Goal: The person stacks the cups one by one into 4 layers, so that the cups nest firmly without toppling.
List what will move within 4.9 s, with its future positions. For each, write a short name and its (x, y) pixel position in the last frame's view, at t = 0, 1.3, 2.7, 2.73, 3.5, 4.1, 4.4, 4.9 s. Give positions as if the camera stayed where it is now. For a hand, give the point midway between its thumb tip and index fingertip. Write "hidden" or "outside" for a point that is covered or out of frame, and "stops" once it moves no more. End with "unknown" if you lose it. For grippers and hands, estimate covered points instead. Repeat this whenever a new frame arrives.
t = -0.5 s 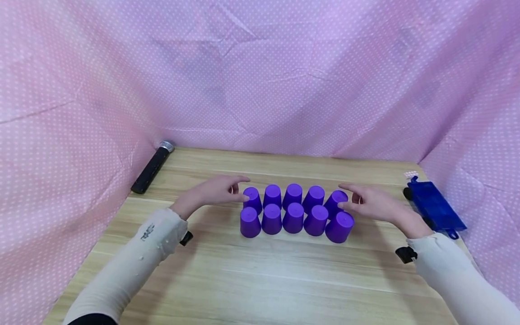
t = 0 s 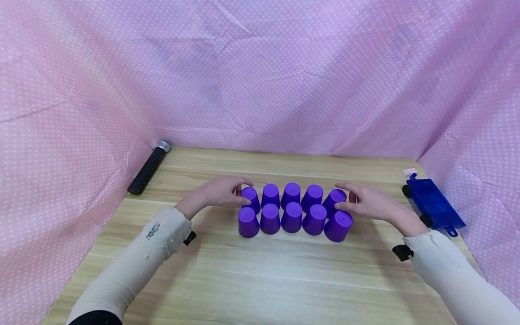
purple plastic cup: (250, 199) (264, 169) (296, 172) stops
purple plastic cup: (335, 201) (334, 201) (335, 201) (335, 201) (334, 201) (335, 200) (335, 198) (334, 188)
left hand: (249, 196) (265, 164) (298, 168) (298, 168) (297, 167) (286, 163) (279, 166) (268, 183)
right hand: (336, 198) (335, 197) (335, 199) (335, 199) (335, 200) (335, 198) (336, 195) (335, 183)

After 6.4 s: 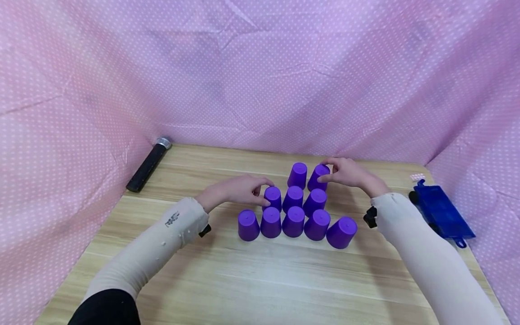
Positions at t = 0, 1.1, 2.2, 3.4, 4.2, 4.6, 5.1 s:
purple plastic cup: (272, 198) (272, 197) (272, 197) (270, 190) (270, 181) (274, 176) (278, 176)
left hand: (270, 197) (272, 198) (272, 198) (270, 186) (271, 176) (274, 171) (277, 170)
right hand: (318, 173) (317, 174) (317, 173) (319, 173) (319, 181) (318, 190) (316, 194)

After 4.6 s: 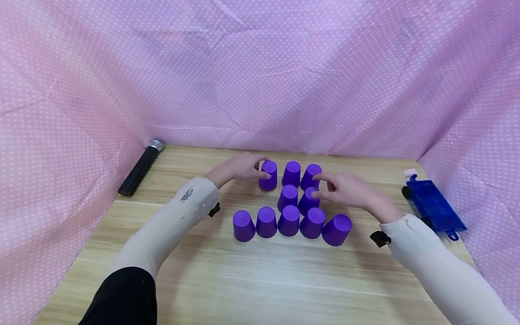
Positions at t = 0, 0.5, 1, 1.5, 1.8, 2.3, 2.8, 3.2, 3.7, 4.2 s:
purple plastic cup: (310, 200) (310, 200) (310, 200) (310, 199) (310, 199) (310, 199) (310, 200) (310, 199) (311, 199) (320, 197)
left hand: (268, 170) (271, 169) (272, 169) (272, 168) (272, 168) (272, 168) (268, 162) (275, 168) (288, 187) (291, 192)
right hand: (312, 189) (310, 193) (311, 196) (310, 196) (310, 197) (309, 197) (309, 198) (308, 198) (309, 199) (320, 196)

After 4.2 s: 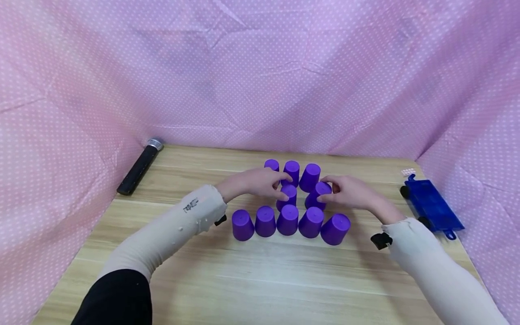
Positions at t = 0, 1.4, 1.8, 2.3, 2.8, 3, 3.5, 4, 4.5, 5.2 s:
purple plastic cup: (318, 196) (331, 185) stops
purple plastic cup: (287, 196) (287, 196) (287, 196) (287, 196) (288, 196) (287, 196) (288, 196) (288, 196) (284, 190) (275, 161)
left hand: (289, 191) (288, 193) (287, 193) (287, 193) (288, 193) (288, 193) (288, 193) (288, 193) (285, 184) (274, 154)
right hand: (318, 196) (331, 179) (331, 177) (331, 176) (330, 175) (331, 175) (331, 175) (334, 173) (346, 185) (336, 220)

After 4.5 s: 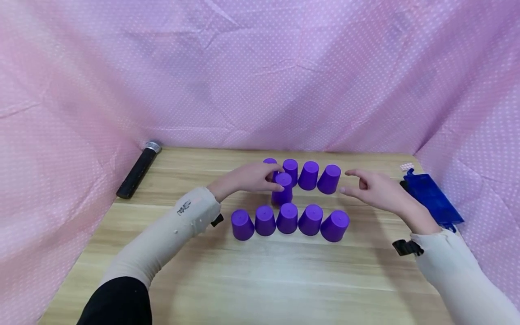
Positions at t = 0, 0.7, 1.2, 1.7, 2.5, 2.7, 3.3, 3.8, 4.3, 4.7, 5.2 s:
purple plastic cup: (282, 189) (272, 159) (274, 153) stops
purple plastic cup: (335, 226) (335, 226) (334, 227) (335, 226) (334, 226) (334, 226) (338, 207) (334, 175) (331, 158) (329, 155) (327, 156)
left hand: (283, 183) (270, 153) (272, 147) (277, 147) (272, 140) (266, 151) (245, 191) (237, 211) (235, 219) stops
right hand: (343, 182) (334, 217) (333, 221) (332, 222) (333, 224) (333, 225) (339, 205) (335, 172) (332, 152) (330, 149) (327, 151)

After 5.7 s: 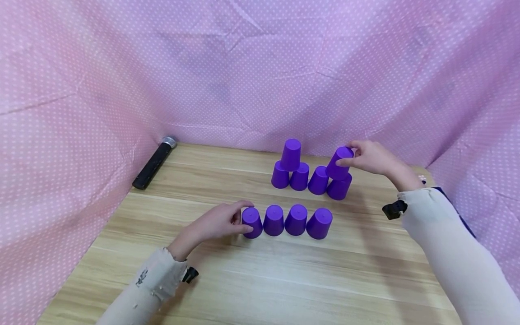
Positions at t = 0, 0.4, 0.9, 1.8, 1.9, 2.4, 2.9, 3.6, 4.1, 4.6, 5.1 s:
purple plastic cup: (252, 222) (252, 222) (252, 222) (251, 222) (251, 222) (251, 222) (252, 222) (247, 217) (252, 202) (266, 180) (288, 164)
left hand: (251, 221) (251, 221) (252, 221) (251, 221) (251, 221) (251, 221) (251, 221) (245, 213) (249, 200) (266, 176) (289, 159)
right hand: (339, 157) (339, 156) (339, 157) (339, 156) (339, 156) (348, 153) (342, 187) (319, 218) stops

